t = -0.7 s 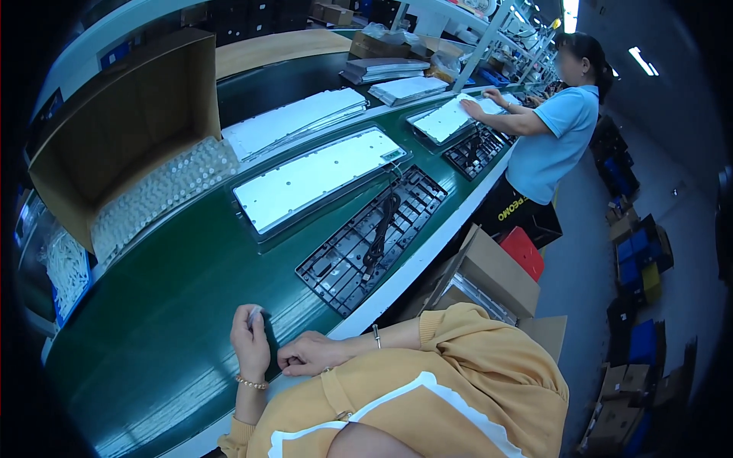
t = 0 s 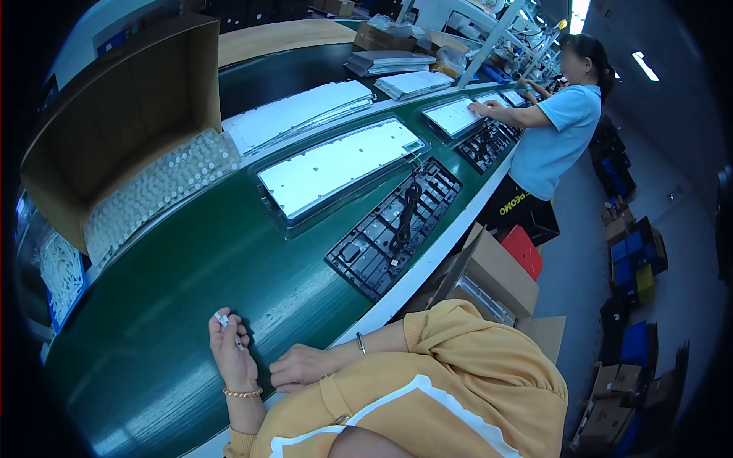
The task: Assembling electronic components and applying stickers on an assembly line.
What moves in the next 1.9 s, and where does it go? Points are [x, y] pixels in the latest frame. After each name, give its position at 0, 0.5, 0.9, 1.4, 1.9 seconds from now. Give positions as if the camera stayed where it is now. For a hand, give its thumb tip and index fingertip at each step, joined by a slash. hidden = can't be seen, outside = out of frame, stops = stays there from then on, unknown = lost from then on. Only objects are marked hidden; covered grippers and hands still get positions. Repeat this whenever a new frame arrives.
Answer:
small white connector strips: [221, 319] [185, 341] [206, 349] [185, 376] [181, 374]
left hand: [231, 319]/[227, 309] [195, 344]/[195, 328] [216, 348]/[213, 343] [188, 376]/[187, 376] [179, 377]/[182, 380]
right hand: [283, 386]/[281, 382] [232, 401]/[225, 398] [241, 396]/[236, 394] [206, 423]/[204, 421] [197, 415]/[196, 414]

